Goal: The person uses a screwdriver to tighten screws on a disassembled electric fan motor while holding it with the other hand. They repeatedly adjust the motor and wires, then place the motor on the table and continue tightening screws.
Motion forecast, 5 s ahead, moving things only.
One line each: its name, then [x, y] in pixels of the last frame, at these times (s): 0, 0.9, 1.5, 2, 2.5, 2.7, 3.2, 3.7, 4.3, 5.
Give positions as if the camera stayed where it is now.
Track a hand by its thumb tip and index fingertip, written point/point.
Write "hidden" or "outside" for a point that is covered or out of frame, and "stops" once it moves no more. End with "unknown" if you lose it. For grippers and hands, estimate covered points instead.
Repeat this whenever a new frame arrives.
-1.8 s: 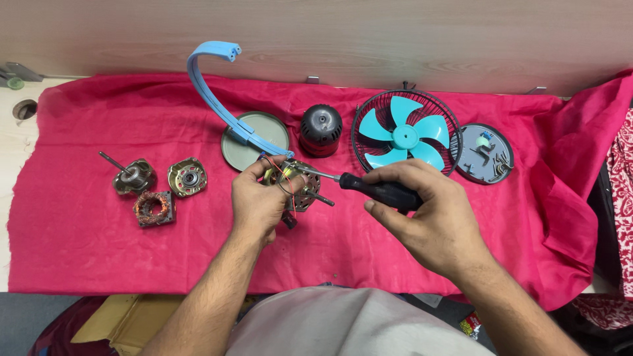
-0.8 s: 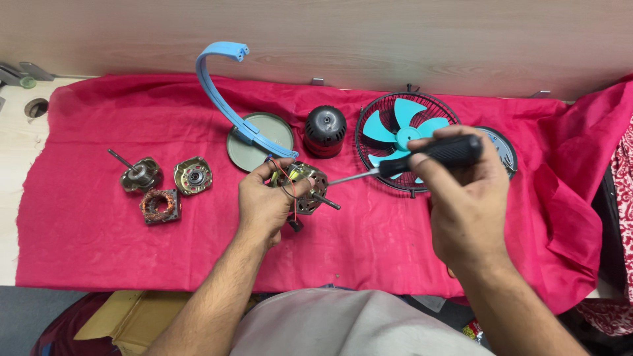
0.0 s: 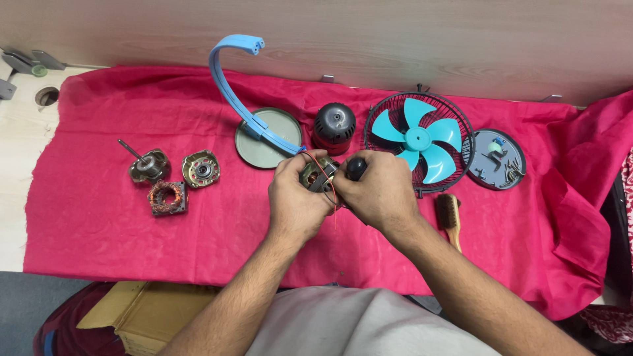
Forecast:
assembled metal fan motor with wires: [320, 177] [324, 184] [323, 189] [325, 212] [318, 220] [323, 228] stops
black-handled screwdriver: [356, 169] [358, 174] [359, 184] [359, 212] [351, 224] [357, 227] stops
left hand: [342, 197]/[322, 155] [341, 198]/[334, 165] [337, 204]/[326, 173] [337, 226]/[327, 197] [330, 234]/[314, 203] [284, 211]/[273, 203] [332, 215]/[336, 210] [335, 216]/[334, 211] [342, 213]/[331, 212] [329, 222]/[329, 214]
right hand: [339, 172]/[348, 173] [341, 180]/[352, 179] [341, 190]/[346, 189] [337, 212]/[339, 202] [336, 225]/[336, 213] [341, 227]/[342, 217] stops

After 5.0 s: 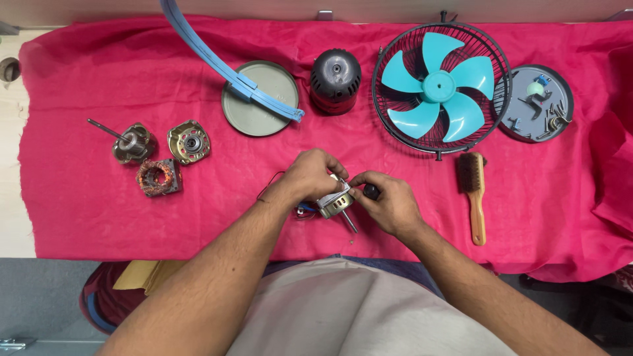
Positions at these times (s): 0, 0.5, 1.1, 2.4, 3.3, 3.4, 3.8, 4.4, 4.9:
assembled metal fan motor with wires: [333, 198] [330, 198] [336, 197] [337, 192] [313, 189] stops
black-handled screwdriver: [371, 192] [369, 193] [369, 196] [364, 192] [429, 219] [443, 215] [441, 204] [411, 195] [400, 210]
small metal screw: hidden hidden hidden hidden [393, 226] [393, 226] [393, 226] [400, 214] hidden
left hand: [340, 186]/[341, 176] [331, 163]/[333, 164] [340, 185]/[332, 175] [342, 195]/[341, 180] [377, 200]/[366, 186] [380, 199]/[372, 188] [383, 214]/[372, 206] [377, 223]/[366, 216] [381, 224]/[381, 219]
right hand: [352, 192]/[355, 182] [350, 195]/[352, 189] [351, 192]/[355, 184] [351, 196]/[357, 190] [411, 182]/[411, 186] [431, 173]/[433, 178] [417, 166]/[415, 167] [404, 214]/[409, 204] [395, 224]/[402, 216]

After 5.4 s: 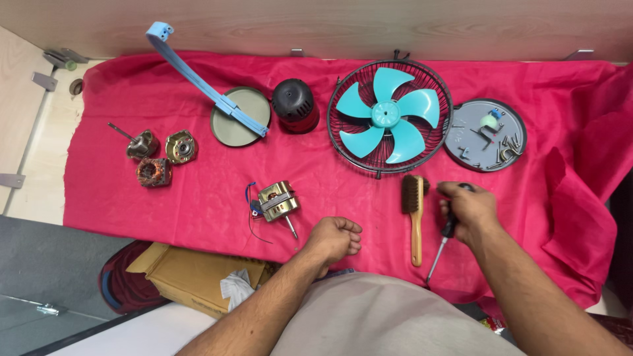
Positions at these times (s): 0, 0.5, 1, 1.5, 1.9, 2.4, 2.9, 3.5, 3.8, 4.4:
assembled metal fan motor with wires: [278, 201] [278, 201] [278, 201] [278, 201] [297, 195] [304, 195] [309, 192] [315, 195] stops
black-handled screwdriver: [448, 229] [505, 209] [518, 153] [431, 213] [358, 231] [350, 225] [334, 185] [338, 191] [333, 196] [337, 190]
left hand: [347, 234]/[360, 232] [370, 211]/[376, 206] [372, 201]/[376, 196] [282, 161]/[294, 164] [301, 218]/[282, 177] [300, 206]/[287, 183] [296, 208]/[299, 181] [301, 214]/[301, 177] [301, 214]/[302, 179] [304, 219]/[304, 182]
right hand: [441, 186]/[443, 188] [500, 161]/[509, 158] [507, 157]/[517, 160] [409, 176]/[412, 173] [323, 198]/[334, 204] [321, 190]/[320, 186] [306, 195]/[309, 190] [310, 200]/[313, 196] [308, 205]/[311, 197] [314, 205]/[322, 196]

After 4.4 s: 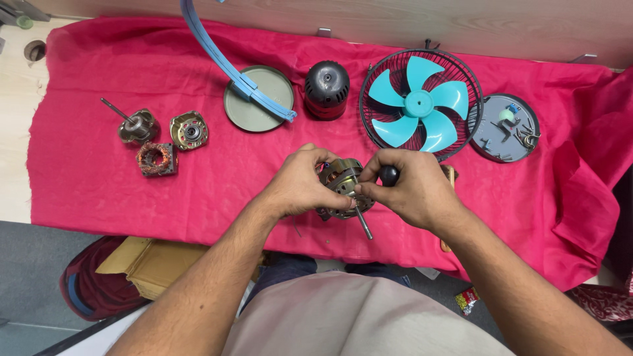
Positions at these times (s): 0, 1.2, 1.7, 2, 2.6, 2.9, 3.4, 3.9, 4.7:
assembled metal fan motor with wires: [343, 184] [346, 146] [361, 141] [373, 138] [366, 139] [349, 161] [337, 174] stops
black-handled screwdriver: [388, 175] [404, 220] [406, 167] [408, 194] [384, 187] [367, 195] [361, 208] stops
left hand: [350, 205]/[338, 167] [365, 169]/[337, 146] [362, 149]/[345, 131] [384, 161]/[354, 130] [373, 163]/[361, 137] [354, 175]/[348, 160] [345, 186]/[334, 172] [300, 166]/[306, 162] [324, 165]/[327, 154]
right hand: [362, 191]/[368, 181] [371, 149]/[365, 141] [373, 164]/[373, 146] [389, 147]/[387, 143] [388, 144]/[385, 145] [366, 160]/[362, 163] [350, 176]/[349, 174] [342, 174]/[344, 175] [342, 172]/[346, 172]

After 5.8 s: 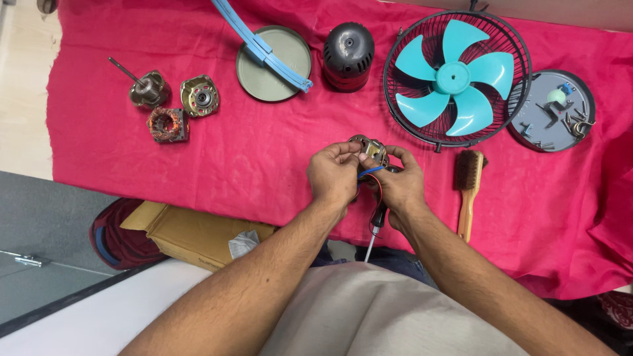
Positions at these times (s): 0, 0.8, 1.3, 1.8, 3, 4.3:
assembled metal fan motor with wires: [369, 157] [384, 151] [388, 158] [398, 159] [392, 162] [392, 167]
black-handled screwdriver: [379, 216] [444, 206] [450, 215] [459, 213] [456, 220] [453, 217]
left hand: [355, 154]/[357, 147] [378, 122]/[386, 97] [381, 136]/[389, 115] [388, 141]/[398, 121] [387, 139]/[384, 123] [385, 141]/[378, 122]
right hand: [362, 157]/[381, 150] [387, 158]/[394, 126] [389, 168]/[400, 132] [398, 166]/[403, 134] [394, 173]/[403, 137] [395, 173]/[398, 141]

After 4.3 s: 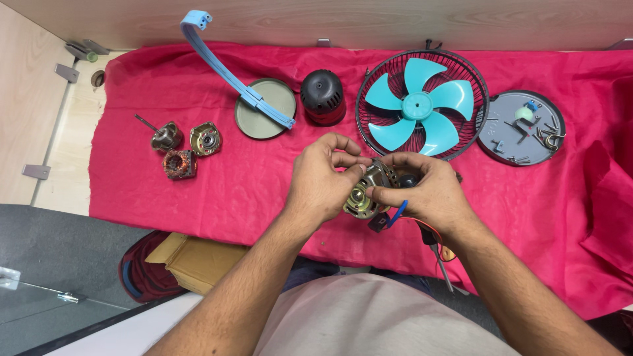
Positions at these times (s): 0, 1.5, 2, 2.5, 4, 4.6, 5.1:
assembled metal fan motor with wires: [369, 189] [367, 192] [367, 194] [366, 196] [364, 196] [340, 154] [330, 137]
black-handled screwdriver: [428, 234] [430, 236] [428, 238] [426, 238] [426, 237] [389, 221] [387, 216]
left hand: [361, 166]/[355, 150] [359, 172]/[352, 163] [357, 175]/[352, 166] [356, 177]/[351, 169] [357, 177]/[356, 166] [368, 174]/[313, 128] [358, 148]/[315, 111]
right hand: [370, 194]/[376, 166] [369, 199]/[375, 174] [367, 200]/[374, 175] [366, 202]/[372, 177] [367, 197]/[371, 176] [360, 156]/[366, 141] [369, 152]/[355, 136]

